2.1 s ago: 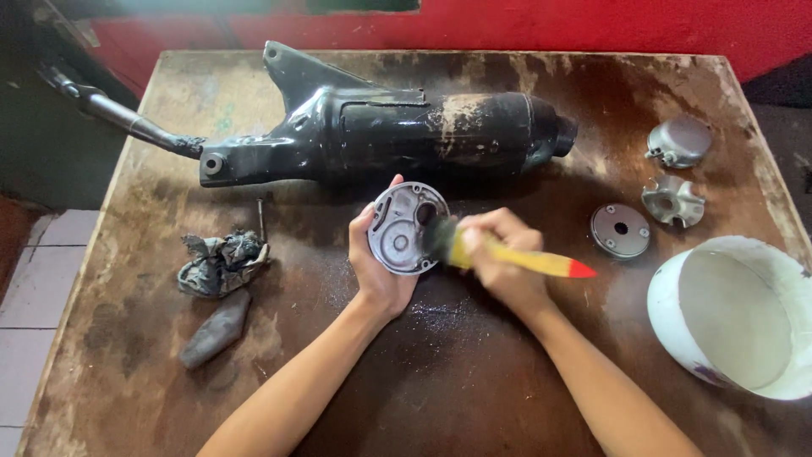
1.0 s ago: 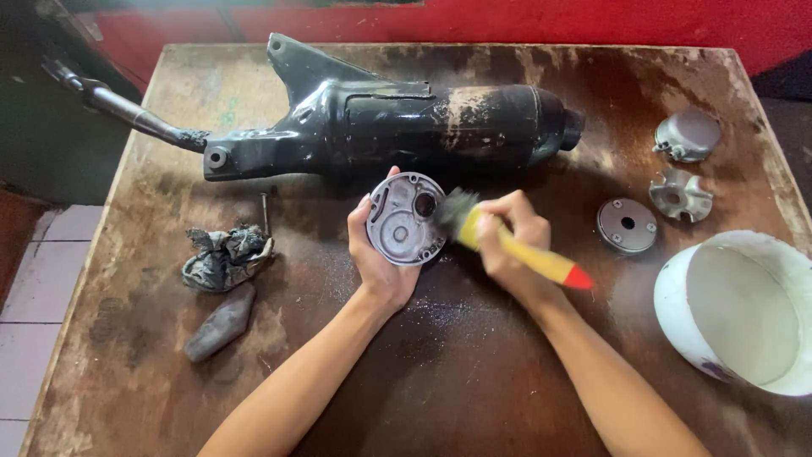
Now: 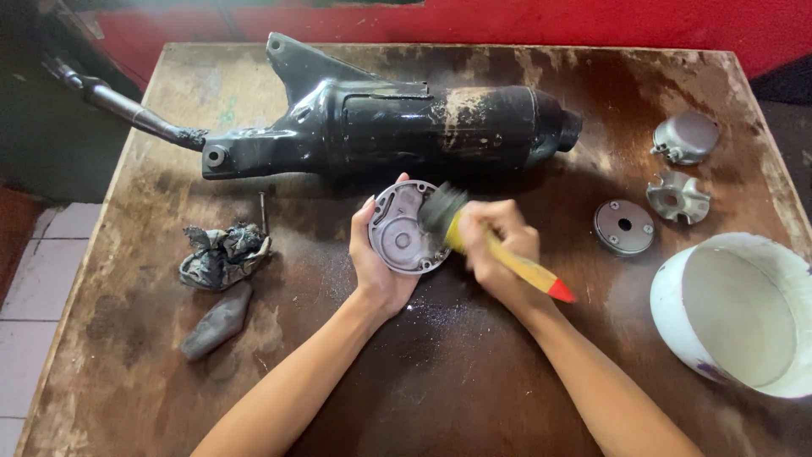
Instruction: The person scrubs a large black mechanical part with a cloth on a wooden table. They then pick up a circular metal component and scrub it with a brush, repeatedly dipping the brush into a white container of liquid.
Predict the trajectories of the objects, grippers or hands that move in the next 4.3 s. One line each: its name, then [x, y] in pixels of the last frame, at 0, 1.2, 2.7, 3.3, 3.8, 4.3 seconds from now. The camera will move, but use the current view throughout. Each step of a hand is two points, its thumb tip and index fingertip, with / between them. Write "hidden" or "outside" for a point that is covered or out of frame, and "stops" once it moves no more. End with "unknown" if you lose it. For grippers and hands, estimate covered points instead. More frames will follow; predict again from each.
yellow brush with red tip: [496, 249] [498, 274] [515, 251] [511, 257] [514, 255] [508, 264]
right hand: [455, 236]/[456, 229] [459, 231]/[469, 223] [471, 224]/[474, 221] [474, 224]/[477, 221] [463, 237]/[465, 236] [451, 256]/[454, 247]

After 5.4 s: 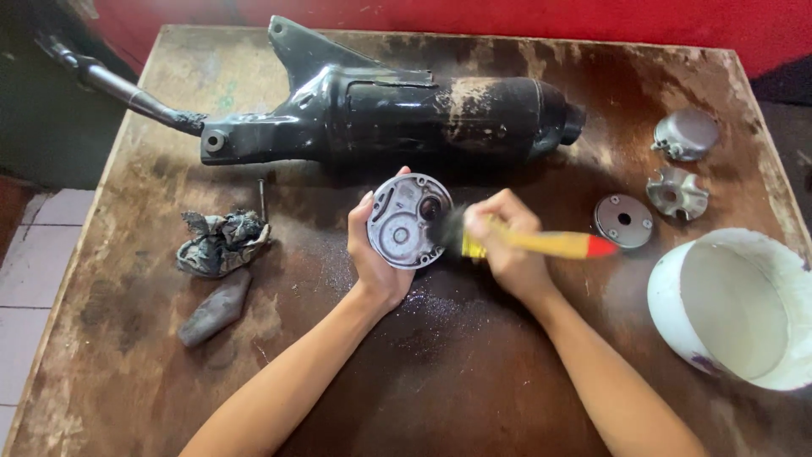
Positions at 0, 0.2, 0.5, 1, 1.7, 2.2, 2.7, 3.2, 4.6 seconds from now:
yellow brush with red tip: [520, 241] [512, 262] [510, 253] [506, 261] [509, 248] [505, 248] [490, 269] [475, 269] [521, 238]
left hand: [366, 198]/[405, 170] [366, 196]/[412, 169] [365, 194]/[412, 167] [367, 194]/[416, 170] [369, 192]/[412, 168] [382, 195]/[422, 174] [387, 193]/[427, 172] [390, 195]/[433, 176] [366, 191]/[407, 167]
right hand: [465, 228]/[469, 227] [464, 239]/[468, 233] [456, 240]/[458, 237] [460, 240]/[460, 237] [470, 215]/[475, 212] [451, 223]/[457, 215] [433, 247]/[438, 231] [439, 230]/[457, 208] [465, 229]/[465, 222]

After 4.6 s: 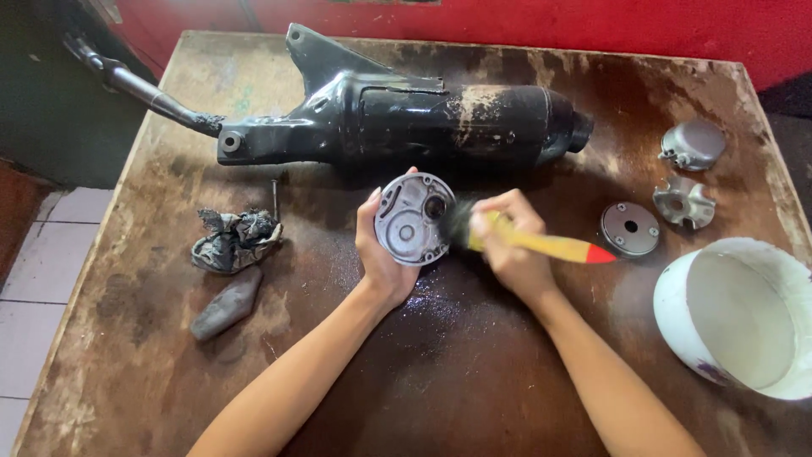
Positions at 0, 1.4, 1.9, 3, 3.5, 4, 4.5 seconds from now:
round silver metal cover: [415, 220] [422, 225] [423, 226] [432, 231] [433, 233] [417, 223] [421, 220]
yellow brush with red tip: [525, 241] [515, 239] [487, 271] [507, 261] [491, 287] [505, 275] [504, 267]
left hand: [375, 193]/[414, 170] [384, 196]/[427, 175] [387, 198]/[428, 177] [400, 203]/[439, 181] [403, 201]/[439, 185] [381, 196]/[420, 173] [384, 191]/[423, 170]
right hand: [471, 231]/[471, 224] [463, 224]/[464, 222] [430, 257]/[436, 243] [453, 237]/[469, 216] [447, 252]/[455, 242] [461, 241]/[466, 234] [457, 235]/[462, 230]

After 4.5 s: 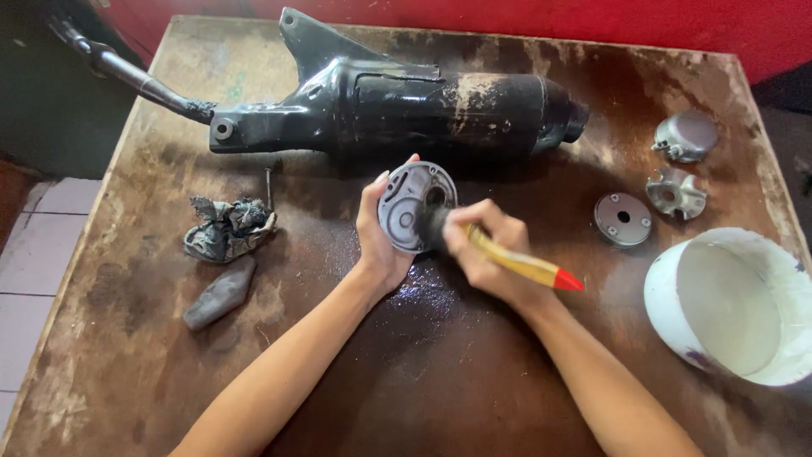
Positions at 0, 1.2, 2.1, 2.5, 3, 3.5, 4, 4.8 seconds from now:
yellow brush with red tip: [500, 255] [486, 275] [509, 254] [510, 241] [509, 246] [490, 269] [487, 271] [508, 254]
left hand: [381, 177]/[420, 156] [386, 185]/[427, 165] [380, 185]/[421, 164] [383, 181]/[425, 162] [381, 183]/[425, 165] [387, 185]/[433, 170] [382, 178]/[430, 165] [381, 179]/[427, 162]
right hand: [453, 222]/[458, 218] [445, 236]/[458, 221] [458, 237]/[462, 229] [475, 205]/[482, 197] [453, 227]/[454, 223] [433, 253]/[435, 239] [442, 229]/[451, 221] [471, 217]/[475, 211]

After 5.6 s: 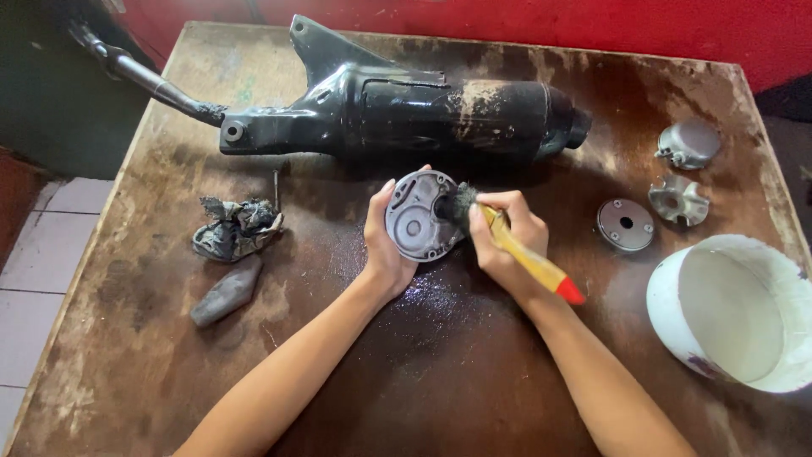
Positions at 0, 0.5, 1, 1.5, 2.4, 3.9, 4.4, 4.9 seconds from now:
yellow brush with red tip: [510, 248] [503, 250] [493, 266] [490, 274] [486, 261] [504, 264] [509, 246] [518, 240]
right hand: [473, 212]/[481, 205] [446, 231]/[452, 214] [440, 241]/[446, 224] [448, 231]/[458, 218] [434, 238]/[442, 228] [465, 219]/[472, 217] [470, 213]/[475, 207] [459, 227]/[459, 226]

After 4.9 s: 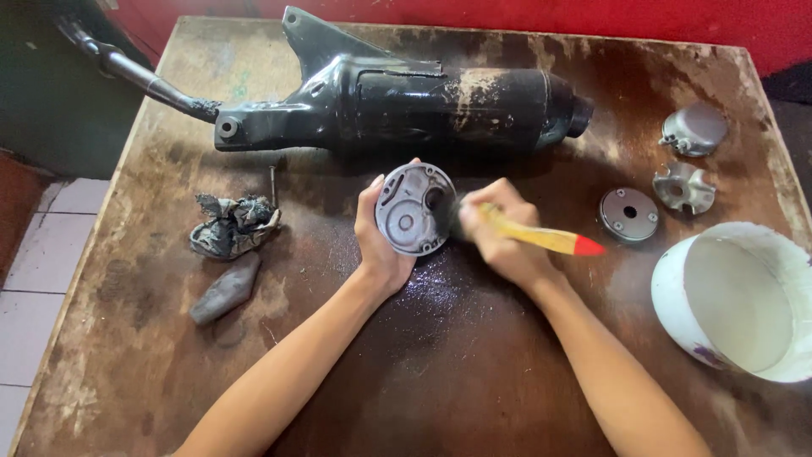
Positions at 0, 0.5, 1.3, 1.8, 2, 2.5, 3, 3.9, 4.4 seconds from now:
yellow brush with red tip: [518, 232] [504, 251] [499, 260] [507, 251] [518, 228] [504, 238] [496, 246] [501, 238] [499, 247]
right hand: [458, 221]/[458, 219] [451, 233]/[456, 222] [455, 226]/[462, 215] [464, 214]/[471, 208] [464, 214]/[468, 208] [446, 236]/[447, 229] [444, 238]/[447, 229] [445, 230]/[446, 226] [452, 227]/[457, 216]

